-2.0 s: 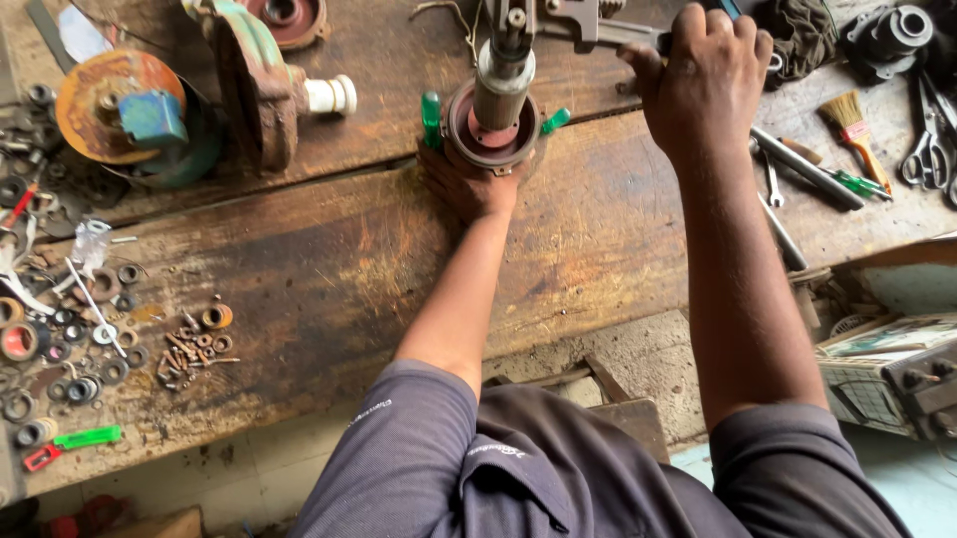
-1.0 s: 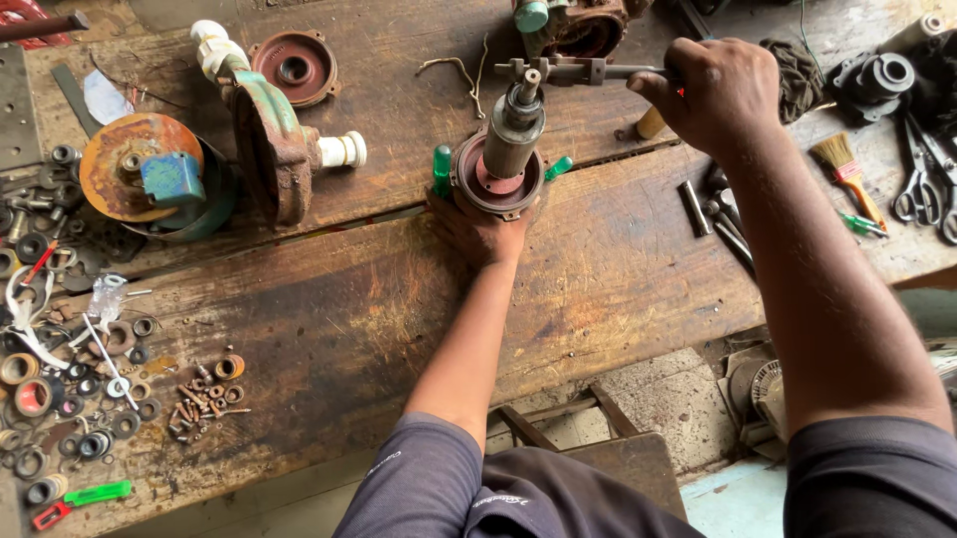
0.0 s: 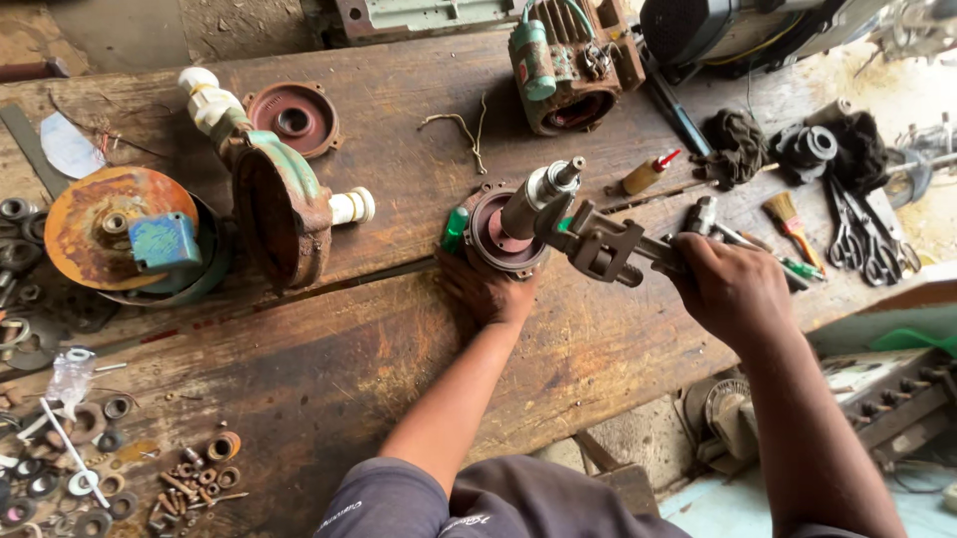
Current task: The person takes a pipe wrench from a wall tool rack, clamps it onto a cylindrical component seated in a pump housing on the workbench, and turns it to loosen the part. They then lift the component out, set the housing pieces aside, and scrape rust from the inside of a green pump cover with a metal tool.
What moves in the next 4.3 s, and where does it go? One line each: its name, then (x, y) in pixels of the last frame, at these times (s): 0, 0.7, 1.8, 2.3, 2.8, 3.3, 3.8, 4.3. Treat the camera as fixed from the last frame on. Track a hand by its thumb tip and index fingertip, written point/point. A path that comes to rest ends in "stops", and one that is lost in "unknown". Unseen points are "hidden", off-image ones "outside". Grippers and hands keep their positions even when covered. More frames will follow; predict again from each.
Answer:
pipe wrench: (640, 251) (584, 182) (607, 152) (560, 131) (543, 123) (559, 137) (545, 143) (535, 144)
rotor shaft with rusty flanged housing: (511, 227) (488, 226) (497, 228) (486, 222) (482, 226) (480, 223) (468, 232) (467, 233)
left hand: (535, 261)/(459, 239) (517, 246)/(453, 214) (524, 248)/(456, 232) (526, 233)/(444, 241) (522, 235)/(437, 243) (515, 234)/(437, 240) (507, 239)/(427, 247) (509, 243)/(437, 242)
right hand: (666, 263)/(681, 251) (615, 196)/(633, 171) (615, 146)/(650, 116) (586, 94)/(615, 89) (572, 60)/(590, 80) (594, 98)/(624, 104) (574, 87)/(606, 95) (584, 72)/(593, 88)

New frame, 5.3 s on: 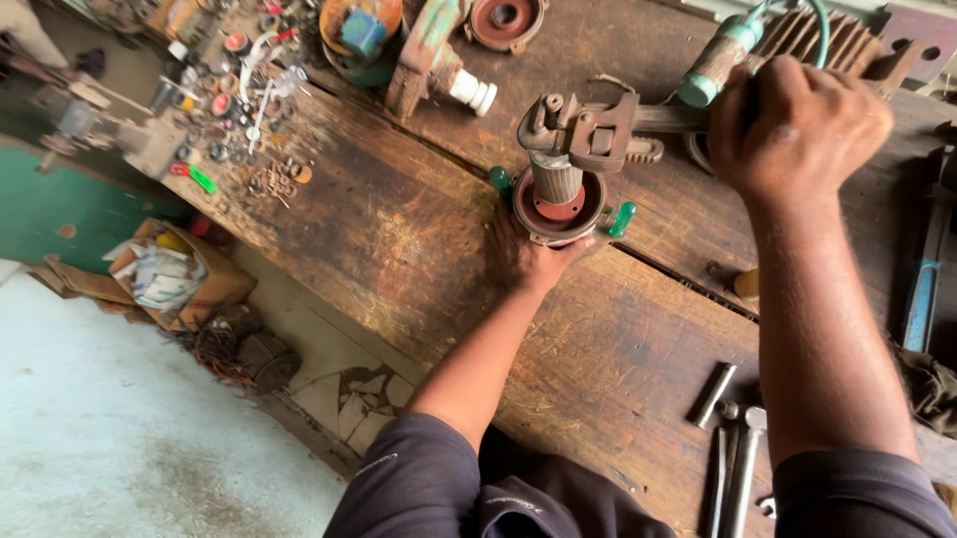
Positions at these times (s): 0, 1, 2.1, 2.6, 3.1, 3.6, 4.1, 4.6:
pipe wrench: (640, 123) (650, 125) (730, 115) (692, 122) (681, 119) (676, 124) (661, 109) (647, 106)
rotor shaft with rusty flanged housing: (558, 194) (559, 197) (582, 186) (570, 191) (566, 195) (568, 192) (567, 186) (560, 189)
left hand: (593, 244)/(530, 173) (601, 238)/(531, 165) (604, 233)/(530, 175) (598, 236)/(523, 176) (600, 235)/(522, 174) (614, 222)/(534, 160) (599, 228)/(523, 168) (595, 231)/(525, 165)
right hand: (771, 91)/(770, 124) (759, 103)/(768, 116) outside/(930, 108) (933, 32)/(901, 76) (906, 13)/(882, 34) (728, 91)/(758, 98) (720, 71)/(737, 90) (713, 59)/(726, 71)

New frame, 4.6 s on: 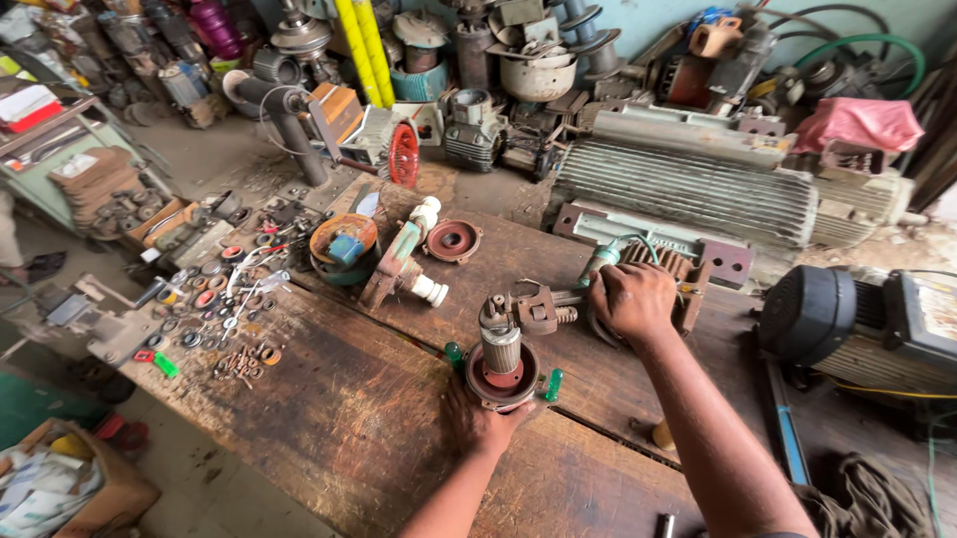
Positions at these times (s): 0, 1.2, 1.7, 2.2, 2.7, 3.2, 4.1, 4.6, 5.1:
pipe wrench: (558, 303) (562, 299) (562, 300) (571, 302) (614, 325) (601, 372) (624, 534) (615, 506) (615, 506)
green-handled screwdriver: (453, 356) (453, 356) (453, 356) (453, 356) (453, 356) (453, 356) (453, 356) (442, 342) (203, 351)
green-handled screwdriver: (553, 386) (553, 386) (553, 386) (553, 386) (553, 386) (553, 386) (553, 386) (553, 386) (596, 337)
left hand: (535, 403)/(472, 349) (537, 404)/(470, 355) (538, 412)/(472, 358) (543, 401)/(472, 349) (547, 406)/(483, 361) (542, 437)/(497, 375) (460, 390)/(449, 358) (451, 341)/(444, 322) (133, 351)/(116, 335)
right hand: (593, 274)/(604, 281) (603, 272)/(614, 274) (603, 271)/(617, 277) (603, 273)/(624, 281) (638, 299)/(662, 316) (633, 391)/(671, 420) outside (555, 430)/(584, 388) (593, 337)/(613, 333)

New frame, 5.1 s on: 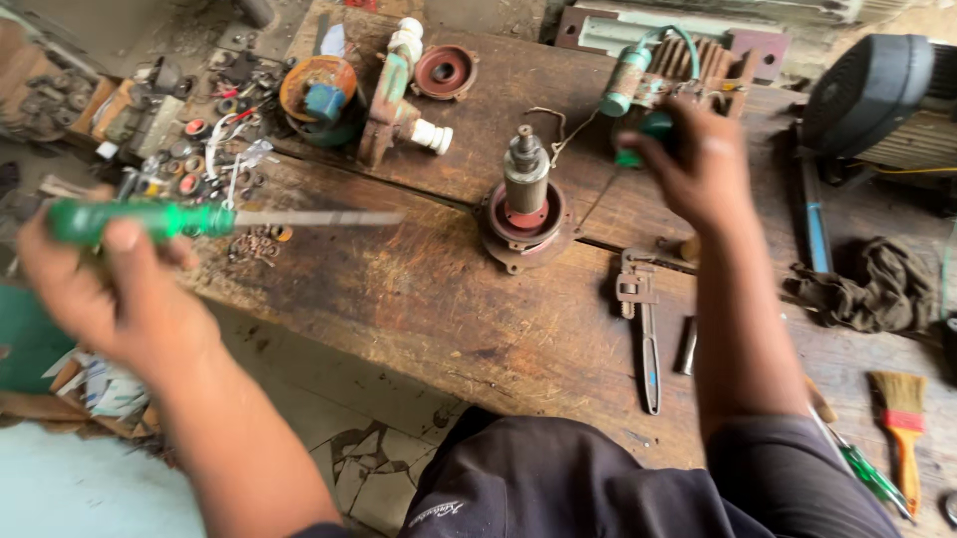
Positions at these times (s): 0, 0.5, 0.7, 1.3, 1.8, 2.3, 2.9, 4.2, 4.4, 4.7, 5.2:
green-handled screwdriver: (209, 221) (317, 372) (365, 362) (410, 380) (306, 512) (400, 341) hidden hidden hidden hidden hidden
green-handled screwdriver: (634, 149) (528, 320) (506, 318) (412, 386) (311, 522) (414, 325) hidden hidden hidden hidden hidden
left hand: (131, 231)/(104, 217) (302, 417)/(302, 406) (366, 398)/(361, 385) (422, 396)/(430, 386) (321, 522)/(332, 501) (414, 319)/(412, 308) (523, 431)/(516, 425) (457, 519)/(457, 509) (490, 378)/(490, 360) (540, 172)/(491, 121) (570, 165)/(536, 115)
right hand: (628, 152)/(649, 144) (553, 328)/(571, 309) (525, 326)/(535, 312) (420, 439)/(411, 414) (518, 383)/(523, 376) (510, 363)/(521, 329) (514, 370)/(518, 340) (448, 363)/(463, 329) (447, 370)/(459, 337) (452, 387)/(469, 357) (474, 381)/(484, 354)

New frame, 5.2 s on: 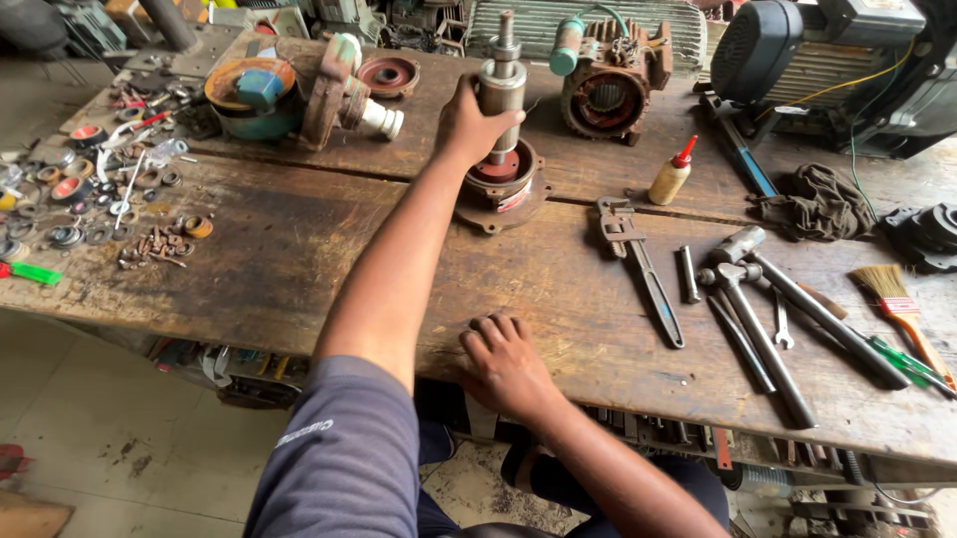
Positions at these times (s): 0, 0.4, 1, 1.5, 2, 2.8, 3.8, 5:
rotor shaft with rusty flanged housing: (499, 152) (497, 156) (447, 176) (414, 200) (418, 198) (472, 154) hidden (493, 107)
left hand: (533, 106)/(493, 66) (525, 117)/(491, 69) (436, 200)/(400, 156) (362, 221)/(344, 197) (360, 217)/(336, 194) (476, 102)/(425, 90) unknown
right hand: (458, 374)/(466, 338) (466, 371)/(476, 337) (451, 371)/(465, 340) (496, 279)/(517, 247) (496, 212)/(513, 205) (509, 221)/(539, 206) (504, 225)/(528, 172) (464, 80)/(492, 72)

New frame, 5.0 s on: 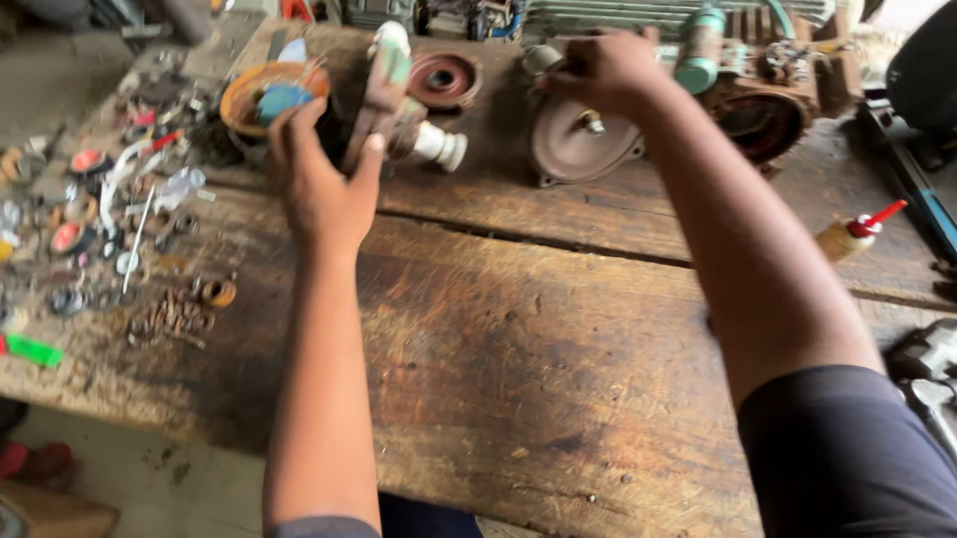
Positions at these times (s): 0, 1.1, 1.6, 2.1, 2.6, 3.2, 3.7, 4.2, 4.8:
rusty green pump cover with white fittings: (383, 105) (389, 100) (397, 101) (435, 161) (552, 337) (637, 461) (598, 428) (637, 406) (634, 403)
left hand: (371, 139)/(319, 102) (402, 157)/(369, 142) (418, 151)/(374, 157) (479, 220)/(436, 226) (658, 429)/(605, 429) (608, 454)/(551, 425) (524, 397)/(470, 372) (577, 429)/(514, 420) (555, 417)/(507, 408)
right hand: (544, 87)/(578, 73) (488, 136)/(505, 79) (444, 173)/(446, 127) (507, 215)/(502, 174) (624, 330)/(602, 290) (738, 482)/(778, 438) (680, 455)/(715, 400) (727, 379)/(744, 342) (894, 490)/(917, 507)

